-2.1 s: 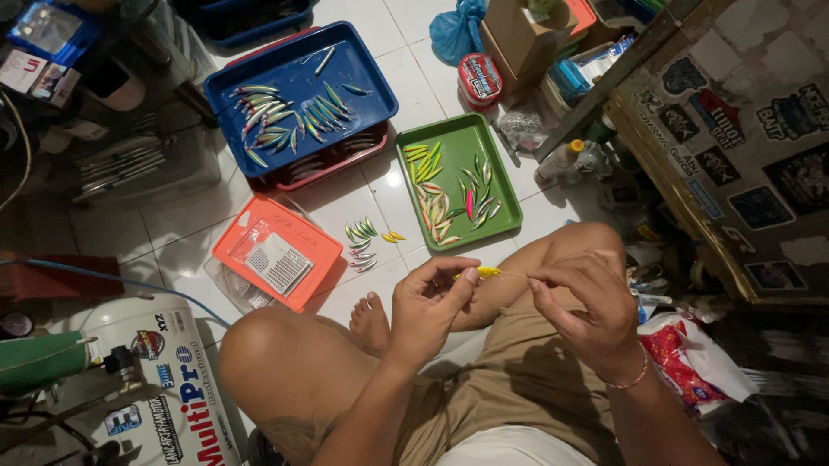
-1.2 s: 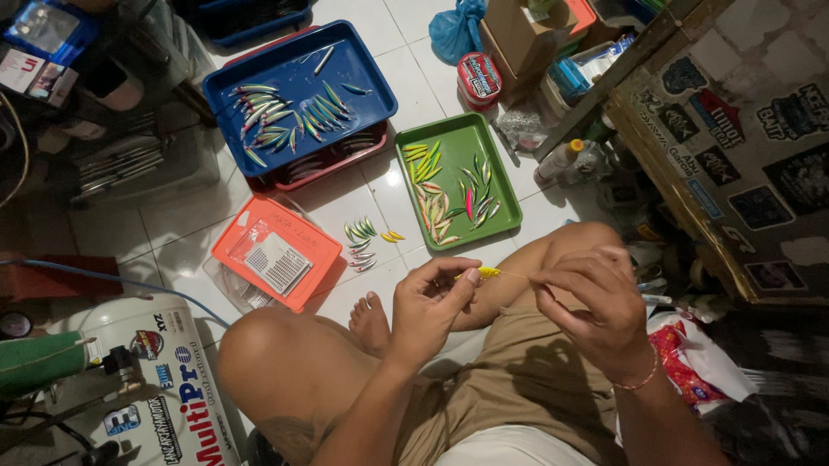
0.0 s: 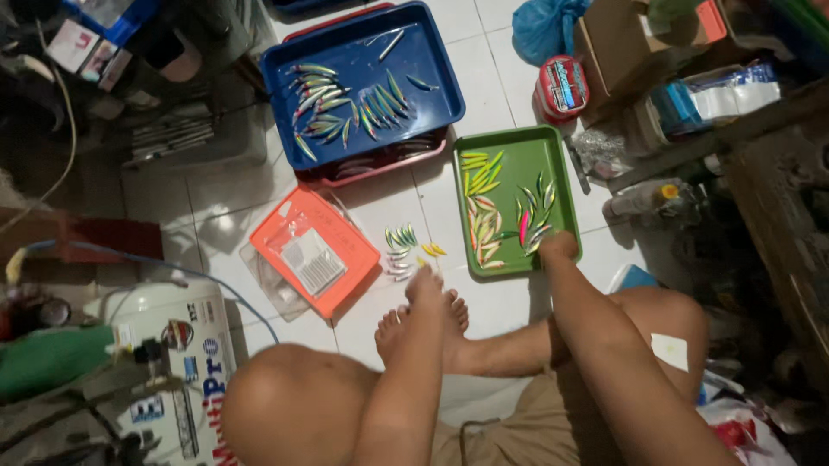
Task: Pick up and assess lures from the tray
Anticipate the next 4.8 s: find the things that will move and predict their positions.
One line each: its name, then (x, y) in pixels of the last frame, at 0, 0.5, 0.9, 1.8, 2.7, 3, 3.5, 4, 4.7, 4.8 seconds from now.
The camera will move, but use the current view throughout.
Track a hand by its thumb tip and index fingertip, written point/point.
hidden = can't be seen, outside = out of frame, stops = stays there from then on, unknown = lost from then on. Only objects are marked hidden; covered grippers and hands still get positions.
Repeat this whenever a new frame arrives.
thin wooden toothpick: hidden hidden hidden (700, 377) (696, 375) (693, 381) (619, 427) (613, 419) (612, 417) (631, 420)
silver lure with dark pink head: hidden hidden hidden (521, 329) (541, 341) (552, 356) (558, 375) stops
left hand: (431, 268)/(432, 274) (436, 264)/(437, 261) (474, 229)/(470, 232) (518, 339)/(525, 318) (539, 361)/(542, 342) (550, 376)/(551, 354) (552, 394)/(554, 378) (555, 403)/(557, 387) stops
right hand: (546, 239)/(552, 244) (544, 239)/(551, 246) (516, 215)/(520, 216) (711, 390)/(713, 381) (708, 381)/(713, 381) (702, 393)/(708, 386) (636, 440)/(641, 436) (631, 431)/(631, 428) (632, 429)/(637, 432) (644, 429)/(653, 426)

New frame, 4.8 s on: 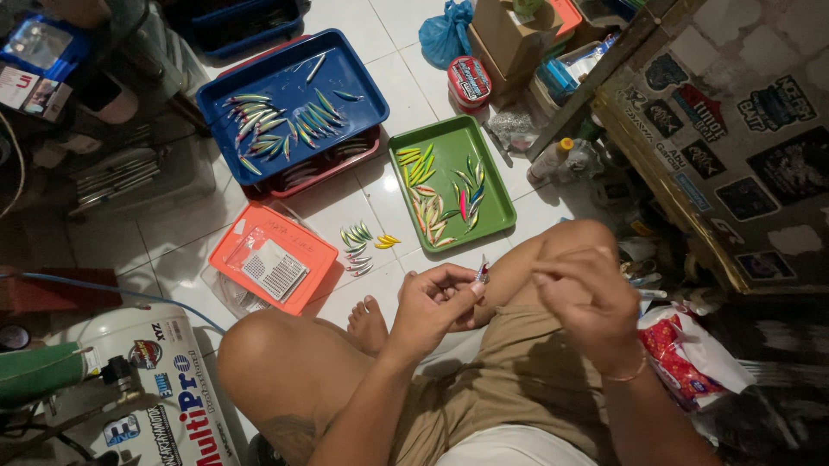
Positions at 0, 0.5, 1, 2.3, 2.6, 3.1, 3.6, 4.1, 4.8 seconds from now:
thin wooden toothpick: (523, 271) (603, 256) (599, 269) (507, 271) (507, 269) (507, 272) hidden hidden hidden
silver lure with dark pink head: (481, 273) (468, 263) (465, 259) (476, 272) (476, 273) (476, 272) (425, 233) (403, 248) (389, 257)
left hand: (479, 289)/(480, 281) (472, 281)/(469, 263) (452, 262)/(458, 257) (467, 273)/(469, 269) (468, 274)/(471, 269) (468, 273)/(470, 269) (420, 241)/(425, 235) (358, 190)/(363, 192) (393, 259)/(393, 262)
right hand: (534, 276)/(537, 268) (614, 265)/(614, 259) (609, 274)/(609, 273) (523, 275)/(519, 269) (525, 273)/(522, 270) (522, 275)/(519, 272) (553, 191)/(553, 181) (474, 179)/(476, 187) (474, 212)/(486, 214)

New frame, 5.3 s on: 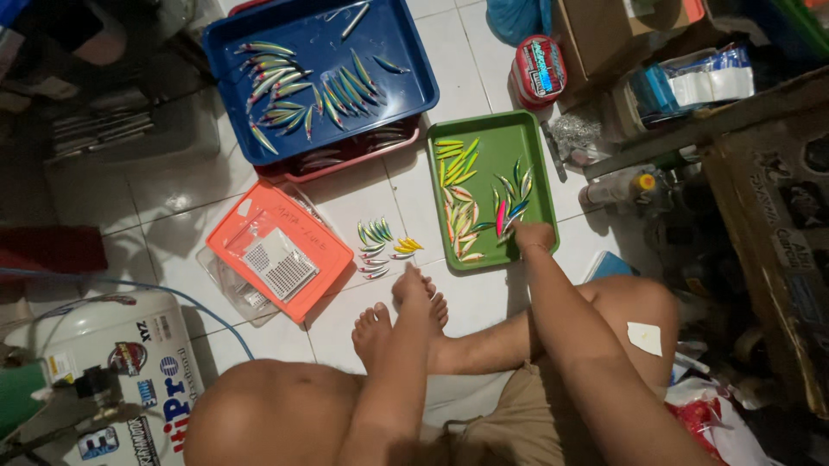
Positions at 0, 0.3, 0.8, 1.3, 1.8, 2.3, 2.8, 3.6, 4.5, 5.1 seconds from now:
thin wooden toothpick: hidden hidden hidden (684, 372) (668, 375) (681, 377) (653, 465) (622, 465) (701, 397) (667, 371)
green lure with teal back: (508, 230) (490, 215) (563, 319) (488, 343) (529, 371) (536, 374) (567, 411) (570, 432) (544, 394) (542, 374)
left hand: (411, 264)/(424, 274) (478, 232)/(471, 231) (550, 294)/(559, 299) (485, 348)/(503, 328) (528, 380)/(533, 356) (532, 391)/(533, 358) (552, 428)/(553, 396) (557, 445)/(560, 417) (545, 423)/(541, 377) (535, 399)/(539, 371)
right hand: (508, 225)/(522, 234) (503, 207)/(506, 209) (555, 310)/(594, 292) (687, 384)/(692, 377) (678, 384)/(684, 383) (691, 389)/(695, 388) outside outside (710, 406)/(720, 400) (675, 383)/(679, 382)

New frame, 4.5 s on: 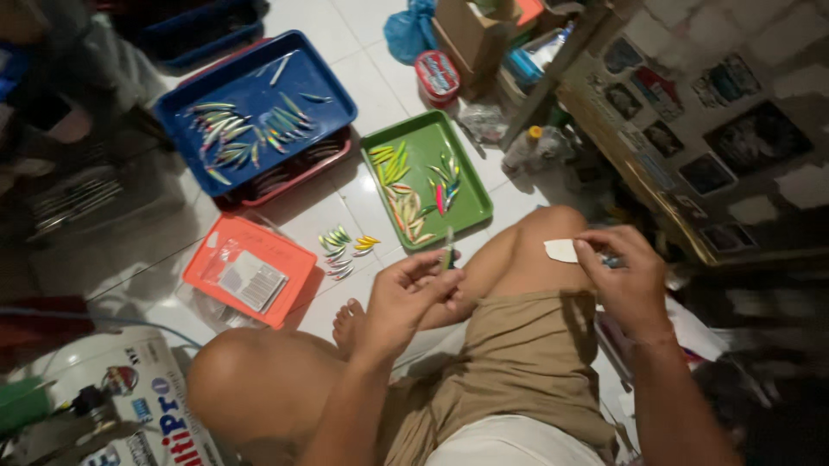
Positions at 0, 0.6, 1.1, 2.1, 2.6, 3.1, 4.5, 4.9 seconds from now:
thin wooden toothpick: (570, 239) (572, 254) (569, 242) (483, 272) (483, 272) (483, 268) hidden hidden
green lure with teal back: (448, 256) (446, 244) (454, 247) (451, 267) (451, 267) (451, 266) (363, 261) (346, 230)
left hand: (453, 276)/(449, 253) (441, 260)/(447, 249) (443, 258)/(447, 248) (438, 257)/(444, 259) (439, 257)/(445, 258) (439, 256)/(445, 257) (374, 264)/(374, 263) (353, 233)/(352, 245)
right hand: (578, 243)/(580, 235) (580, 261)/(582, 258) (576, 247)/(577, 241) (500, 276)/(495, 270) (502, 276)/(498, 272) (502, 273)/(498, 269) (430, 222)/(424, 212) (426, 219)/(426, 215)

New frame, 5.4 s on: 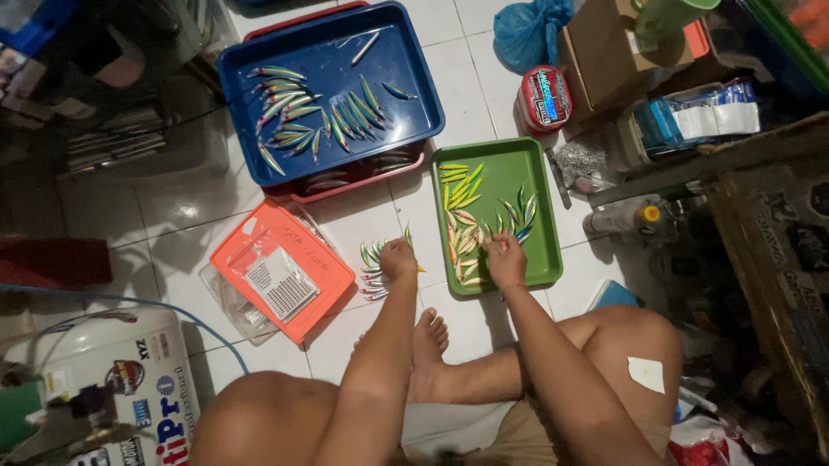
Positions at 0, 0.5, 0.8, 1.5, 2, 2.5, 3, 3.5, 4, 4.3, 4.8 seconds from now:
thin wooden toothpick: hidden hidden hidden (681, 405) (689, 403) outside outside outside outside (701, 426) (680, 411)
green lure with teal back: (408, 237) (420, 251) stops
green lure with blue head: (490, 236) (510, 264) (524, 299) (589, 464) (582, 453) outside outside outside outside outside outside
left hand: (407, 239)/(409, 244) (511, 243)/(509, 238) (514, 291)/(517, 278) (531, 395)/(540, 381) (534, 396)/(540, 372) (569, 456)/(566, 428) (564, 461)/(563, 440) (568, 462)/(565, 442) (564, 462)/(572, 448) outside/(570, 428) outside/(576, 414)
right hand: (486, 241)/(492, 239) (505, 255)/(513, 245) (593, 330)/(608, 301) (690, 415)/(693, 414) (701, 421)/(703, 419) outside outside outside outside (705, 434)/(712, 431) (697, 425)/(698, 423)

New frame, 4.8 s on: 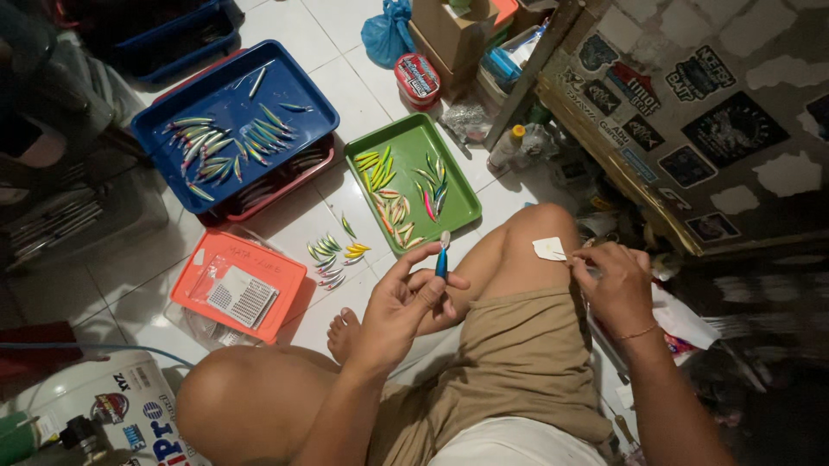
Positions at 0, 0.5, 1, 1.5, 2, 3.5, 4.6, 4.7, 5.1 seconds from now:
thin wooden toothpick: (561, 255) (558, 251) (539, 245) (480, 264) (475, 262) (560, 249) (475, 267) stops
left hand: (440, 280)/(441, 247) (437, 277)/(443, 256) (432, 273)/(453, 261) (435, 278)/(457, 267) (438, 280)/(457, 269) (433, 271)/(452, 262) (442, 286)/(448, 280) stops
right hand: (575, 259)/(574, 257) (569, 257)/(570, 254) (549, 252)/(547, 246) (495, 270)/(495, 264) (491, 267)/(489, 264) (571, 255)/(571, 253) (494, 273)/(491, 269) stops

